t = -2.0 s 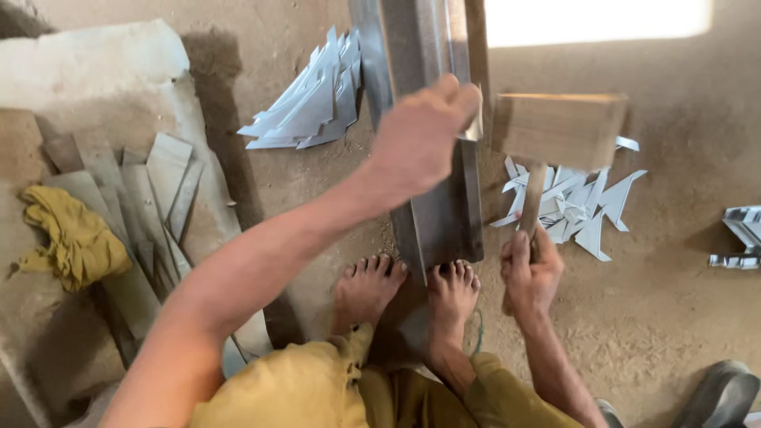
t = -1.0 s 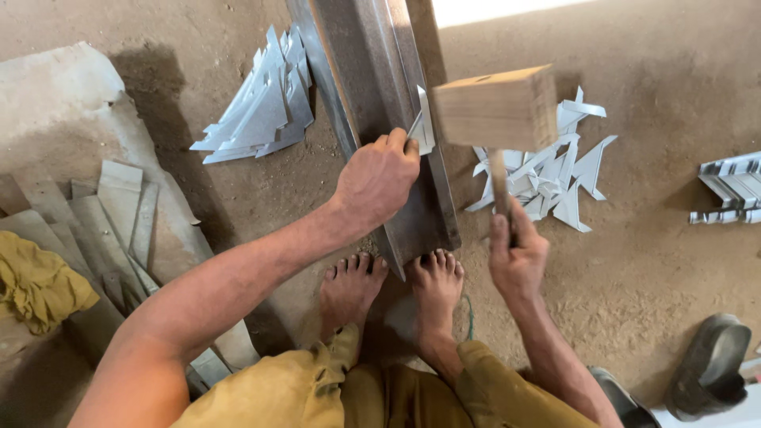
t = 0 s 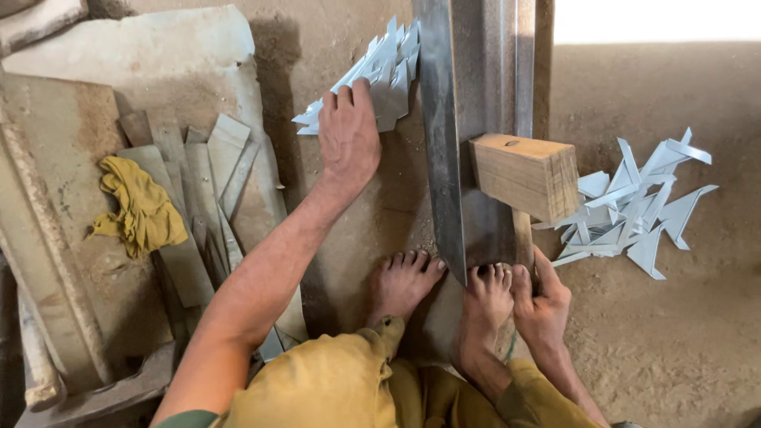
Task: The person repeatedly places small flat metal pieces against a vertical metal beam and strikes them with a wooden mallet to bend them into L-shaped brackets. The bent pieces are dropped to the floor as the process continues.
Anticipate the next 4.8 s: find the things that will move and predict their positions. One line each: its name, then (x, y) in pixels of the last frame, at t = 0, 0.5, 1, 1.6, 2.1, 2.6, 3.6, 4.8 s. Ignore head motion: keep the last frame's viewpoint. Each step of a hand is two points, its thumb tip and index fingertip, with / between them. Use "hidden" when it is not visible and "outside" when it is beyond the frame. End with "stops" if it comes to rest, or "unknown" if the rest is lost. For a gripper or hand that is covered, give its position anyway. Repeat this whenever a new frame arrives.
wooden mallet: (523, 184) (634, 170) (573, 149) (607, 147) (560, 150) (744, 208) (633, 141) (593, 146)
triangular sheet metal piece: (363, 105) (442, 154) (447, 162) (449, 162) (451, 164) (455, 160) (454, 155) (497, 123)
left hand: (360, 119)/(362, 93) (440, 155)/(440, 146) (449, 163)/(450, 148) (449, 163)/(451, 150) (451, 162)/(448, 149) (449, 162)/(446, 152) (455, 174)/(444, 175) (491, 106)/(480, 92)
right hand: (520, 267)/(529, 246) (555, 279)/(567, 250) (552, 270)/(540, 268) (568, 258)/(560, 271) (560, 269)/(549, 266) (588, 296)/(563, 300) (565, 262)/(542, 277) (554, 270)/(572, 245)

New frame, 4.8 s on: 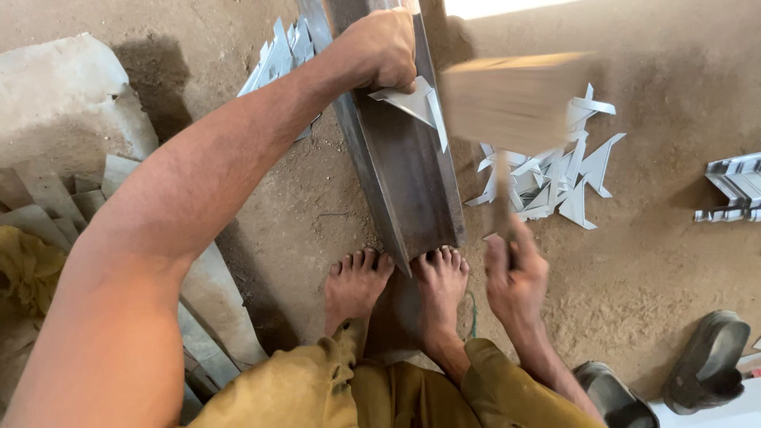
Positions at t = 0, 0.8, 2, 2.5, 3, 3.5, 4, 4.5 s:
wooden mallet: (509, 113) (482, 144) (490, 145) (543, 139) (571, 109) (614, 105) (589, 95) (514, 101)
triangular sheet metal piece: (417, 105) (385, 167) (361, 128) stops
left hand: (408, 88)/(394, 76) (386, 171)/(379, 170) (344, 121)/(349, 123) (345, 119)/(351, 122) (347, 121)/(352, 120) (340, 110)/(328, 96) (372, 135)/(346, 112) (374, 136)/(343, 108)
right hand: (496, 239)/(509, 211) (475, 209)/(496, 183) (487, 232)/(495, 236) (478, 227)/(484, 221) (504, 227)/(489, 240) (539, 230)/(518, 244) (506, 228)/(482, 232) (488, 221)/(472, 238)

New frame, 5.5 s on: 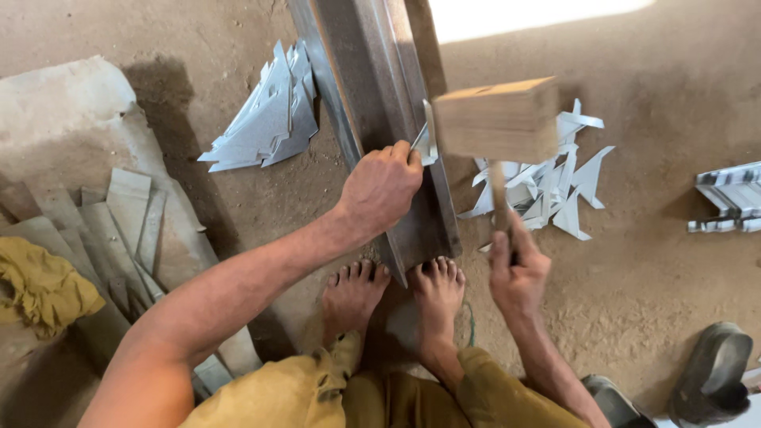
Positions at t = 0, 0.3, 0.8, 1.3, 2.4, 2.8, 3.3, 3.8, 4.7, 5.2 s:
wooden mallet: (496, 131) (504, 129) (581, 170) (460, 158) (468, 146) (471, 148) (528, 178) (497, 136) (513, 122) (622, 141)
triangular sheet metal piece: hidden hidden hidden (280, 125) (330, 142) (368, 169) (369, 172) (367, 173) (372, 165) (368, 163)
left hand: (398, 183)/(403, 168) (403, 179)/(408, 159) (414, 170)/(430, 154) (267, 134)/(262, 110) (314, 158)/(311, 131) (363, 175)/(362, 157) (363, 177)/(364, 159) (364, 176)/(365, 157) (367, 174)/(362, 159) (371, 170)/(357, 153)
right hand: (496, 241)/(509, 215) (499, 237)/(509, 214) (531, 256)/(534, 232) (474, 249)/(478, 226) (486, 251)/(493, 226) (483, 251)/(479, 252) (498, 256)/(489, 252) (494, 247)/(490, 261) (493, 249)/(488, 264) (545, 277)/(514, 272)

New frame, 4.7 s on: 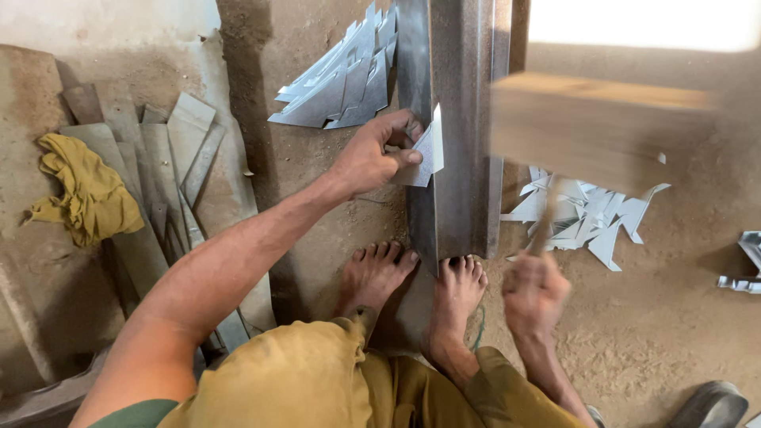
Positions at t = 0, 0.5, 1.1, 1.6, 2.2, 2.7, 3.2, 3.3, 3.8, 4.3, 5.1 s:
wooden mallet: (589, 140) (708, 182) (561, 138) (671, 153) (595, 150) (537, 162) (528, 163) (530, 165) (558, 178) (535, 166) (677, 260)
triangular sheet metal piece: (426, 152) (424, 149) (422, 154) (480, 116) (475, 117) (447, 121) (417, 126) stops
left hand: (419, 159)/(418, 144) (426, 156)/(416, 136) (425, 159)/(410, 157) (478, 106)/(456, 98) (470, 105)/(471, 92) (452, 266)/(477, 247) (404, 124)/(391, 129) (401, 121)/(388, 126) (403, 119)/(394, 118) (404, 118)/(395, 118) (408, 115)/(395, 115)
right hand: (527, 263)/(515, 276) (580, 301)/(543, 290) (512, 253)/(491, 271) (565, 272)/(589, 246) (528, 265)/(549, 241) (476, 275)/(492, 255) (521, 240)/(546, 222) (531, 249)/(554, 243) (520, 274)/(513, 279) (513, 262)/(511, 277) (555, 299)/(532, 281)

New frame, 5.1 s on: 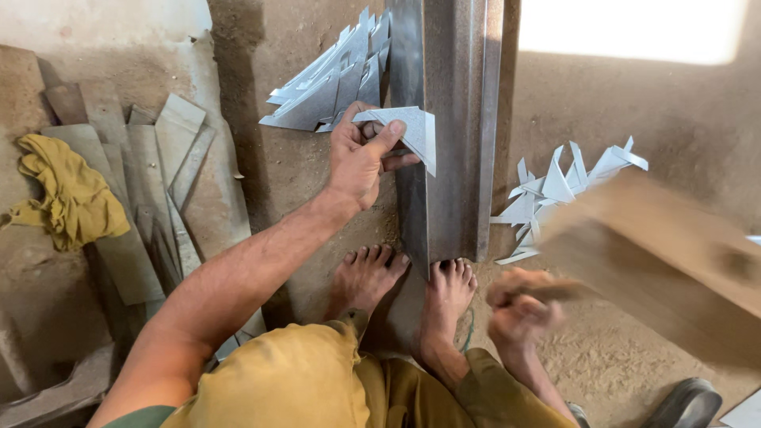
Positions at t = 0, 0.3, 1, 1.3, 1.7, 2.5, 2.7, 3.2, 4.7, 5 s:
wooden mallet: (660, 264) (684, 280) (697, 174) (601, 186) (633, 158) (585, 162) (627, 181) (563, 151) (544, 151) (536, 135)
triangular sheet metal piece: (410, 130) (409, 130) (415, 130) (414, 133) (409, 137) (474, 147) (473, 147) (471, 141) hidden hidden
left hand: (401, 120)/(388, 120) (403, 120)/(391, 119) (416, 118)/(402, 90) (419, 134)/(398, 103) (416, 141)/(394, 112) (435, 183)/(444, 171) (440, 181)/(444, 172) (436, 179)/(445, 161) (415, 167)/(415, 139) (410, 164)/(414, 141)
right hand: (544, 302)/(522, 284) (537, 291)/(511, 280) (573, 282)/(536, 279) (514, 272)/(489, 272) (507, 252)/(478, 269) (534, 262)/(533, 240) (533, 266)/(534, 245) (521, 259)/(527, 240) (506, 276)/(501, 273) (515, 265)/(509, 259)

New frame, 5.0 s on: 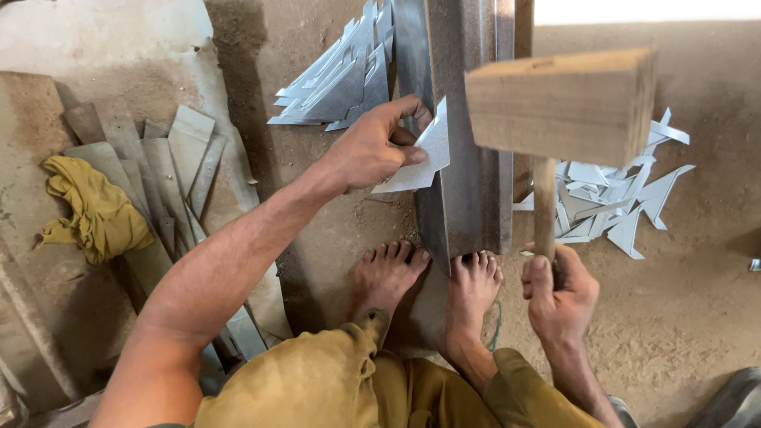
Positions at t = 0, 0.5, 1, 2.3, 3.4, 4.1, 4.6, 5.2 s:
wooden mallet: (559, 117) (594, 158) (707, 276) (726, 216) (589, 111) (560, 150) (561, 140) (628, 163)
triangular sheet metal piece: (427, 155) (426, 154) (425, 152) (424, 145) (483, 112) (491, 115) (454, 244) (418, 125)
left hand: (425, 157)/(427, 133) (425, 156)/(425, 136) (424, 155)/(424, 133) (432, 149)/(409, 134) (469, 101)/(457, 87) (476, 94)/(481, 90) (458, 236)/(461, 228) (405, 124)/(398, 124)
right hand: (543, 256)/(535, 250) (542, 258)/(532, 264) (560, 293)/(559, 283) (559, 288)/(530, 283) (551, 252)/(557, 227) (542, 250)/(567, 228) (488, 251)/(488, 245) (551, 268)/(550, 263)

